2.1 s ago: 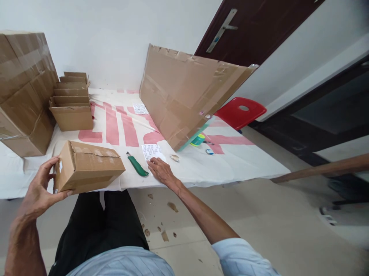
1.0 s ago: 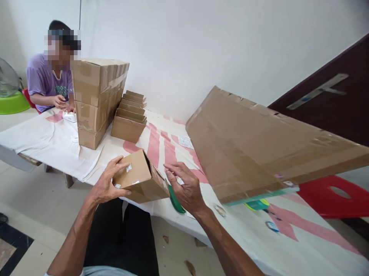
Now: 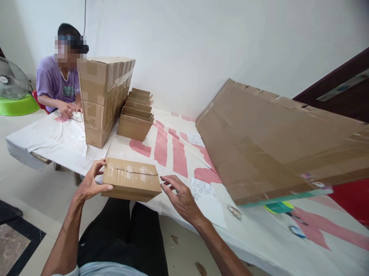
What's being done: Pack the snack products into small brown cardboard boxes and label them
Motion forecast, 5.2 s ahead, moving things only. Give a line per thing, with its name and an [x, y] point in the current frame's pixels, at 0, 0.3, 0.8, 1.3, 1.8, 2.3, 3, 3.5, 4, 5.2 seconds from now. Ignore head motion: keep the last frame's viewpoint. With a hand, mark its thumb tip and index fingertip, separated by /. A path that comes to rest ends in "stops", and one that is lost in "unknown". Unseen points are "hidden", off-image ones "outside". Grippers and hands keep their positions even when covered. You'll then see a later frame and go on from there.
small brown cardboard box: [132, 180] [131, 180] [131, 180] [130, 177] [140, 178] [141, 180] stops
green utility knife: [187, 196] [187, 196] [187, 196] [187, 196] [180, 188] [178, 171] [143, 163] [141, 161] [139, 159] [175, 172]
left hand: [113, 186]/[106, 167] [111, 180]/[106, 169] [112, 178]/[111, 167] [112, 181]/[111, 164] [123, 175]/[120, 166] [124, 179]/[122, 167] [124, 183]/[122, 169] [125, 183]/[122, 170] [125, 183]/[121, 168] [123, 182]/[121, 166]
right hand: [162, 183]/[158, 179] [161, 183]/[155, 179] [161, 183]/[155, 180] [168, 186]/[163, 182] [180, 195]/[182, 193] [178, 173]/[174, 170] [145, 164]/[143, 169] [143, 162]/[142, 167] [141, 161]/[139, 165] [170, 170]/[174, 174]

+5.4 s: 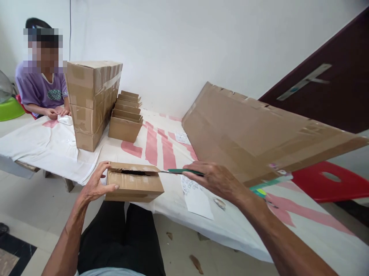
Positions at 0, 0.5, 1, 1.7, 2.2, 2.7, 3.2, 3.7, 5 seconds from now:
small brown cardboard box: [133, 182] [133, 177] [131, 177] [133, 181] [135, 182] [136, 181] [137, 178] [134, 174] [137, 179]
green utility knife: [184, 172] [164, 187] hidden hidden [171, 197] stops
green snack canister: hidden hidden hidden [139, 181] [139, 181] [140, 182] [140, 178] [142, 177] [130, 177]
left hand: [116, 185]/[114, 168] [118, 183]/[114, 155] [118, 189]/[112, 155] [119, 192]/[114, 157] [119, 193]/[113, 158] [121, 193]/[115, 158] [125, 194]/[113, 157] [126, 190]/[112, 155] [122, 194]/[112, 157]
right hand: [184, 171]/[183, 172] [167, 189]/[165, 185] [149, 184]/[147, 174] [150, 185]/[146, 181] [172, 176]/[164, 169] [163, 181]/[160, 184] [161, 178]/[159, 178] [154, 185]/[157, 174] [131, 183]/[124, 172]

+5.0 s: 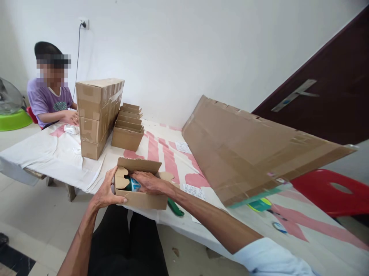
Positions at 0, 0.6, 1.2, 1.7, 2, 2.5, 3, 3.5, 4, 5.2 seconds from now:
small brown cardboard box: [141, 186] [143, 181] [148, 185] [148, 185] [148, 185] [148, 185] [148, 185] [148, 185] [148, 185] [149, 178]
green snack canister: [135, 185] [155, 158] [157, 139] [140, 140] [138, 141] [140, 138] [143, 129] [152, 124] [145, 125] [128, 143]
left hand: [127, 201]/[117, 165] [130, 191]/[122, 160] [158, 162]/[137, 124] [142, 154]/[135, 135] [141, 154]/[134, 138] [141, 153]/[133, 134] [145, 150]/[134, 121] [155, 152]/[138, 111] [153, 150]/[140, 126] [130, 151]/[125, 143]
right hand: [135, 192]/[128, 180] [158, 162]/[157, 145] [172, 140]/[161, 128] [145, 147]/[139, 141] [143, 148]/[137, 143] [145, 146]/[140, 139] [151, 140]/[147, 129] [161, 138]/[159, 121] [151, 145]/[158, 126] [146, 194]/[152, 196]

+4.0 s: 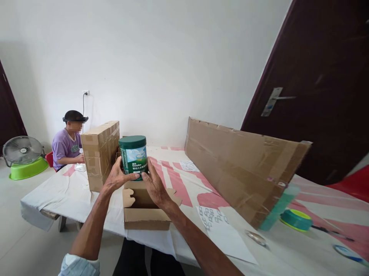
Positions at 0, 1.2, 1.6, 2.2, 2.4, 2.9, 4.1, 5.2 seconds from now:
small brown cardboard box: [147, 209] [152, 203] [153, 204] [153, 206] [154, 205] [152, 208] [171, 208] [167, 210]
green snack canister: [134, 157] [132, 173] stops
small white sticker label: hidden hidden hidden hidden hidden hidden [143, 201] [140, 213]
left hand: [141, 175]/[131, 158] [135, 180]/[130, 173] [136, 176]/[131, 171] [136, 176]/[130, 172] [130, 181]/[127, 180] [135, 208]/[126, 187] [136, 218]/[138, 213] [140, 221]/[141, 207]
right hand: [141, 171]/[146, 156] [155, 223]/[160, 224] [155, 226]/[159, 223] [157, 243]/[158, 224] [157, 239]/[157, 221] [150, 242]/[150, 223] [185, 244]/[188, 231] [187, 248]/[183, 230]

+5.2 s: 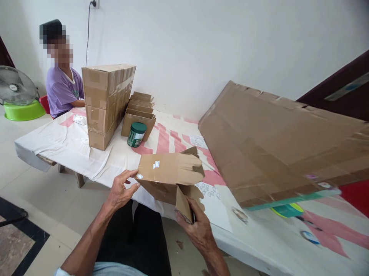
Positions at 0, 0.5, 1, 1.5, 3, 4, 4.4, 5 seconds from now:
small brown cardboard box: [170, 178] [170, 181] [171, 182] [169, 183] [141, 142] [133, 133] stops
small white sticker label: [140, 176] [140, 182] [140, 187] [138, 188] [126, 181] [151, 183] [164, 183] [227, 195]
left hand: [138, 184]/[141, 171] [137, 186]/[141, 178] [138, 190]/[142, 184] [134, 185]/[137, 188] [126, 179]/[123, 185] [151, 184]/[147, 187] [164, 184]/[158, 184] [210, 231]/[219, 222]
right hand: [177, 210]/[178, 195] [180, 211]/[179, 198] [182, 210]/[180, 198] [182, 211]/[178, 198] [149, 156]/[143, 152] [153, 184]/[150, 186] [169, 184]/[165, 186] [229, 196]/[228, 201]

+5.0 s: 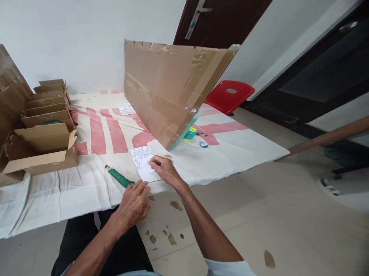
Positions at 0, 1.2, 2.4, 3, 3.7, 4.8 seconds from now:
left hand: [149, 204]/[152, 190] [150, 196]/[153, 184] [144, 194]/[150, 184] [120, 188]/[127, 180] [118, 204]/[120, 188] [47, 188]/[45, 175]
right hand: [150, 163]/[151, 167] [147, 162]/[146, 162] [159, 176]/[153, 175] [155, 181]/[147, 178] [124, 197]/[119, 194] [117, 192]/[113, 189]

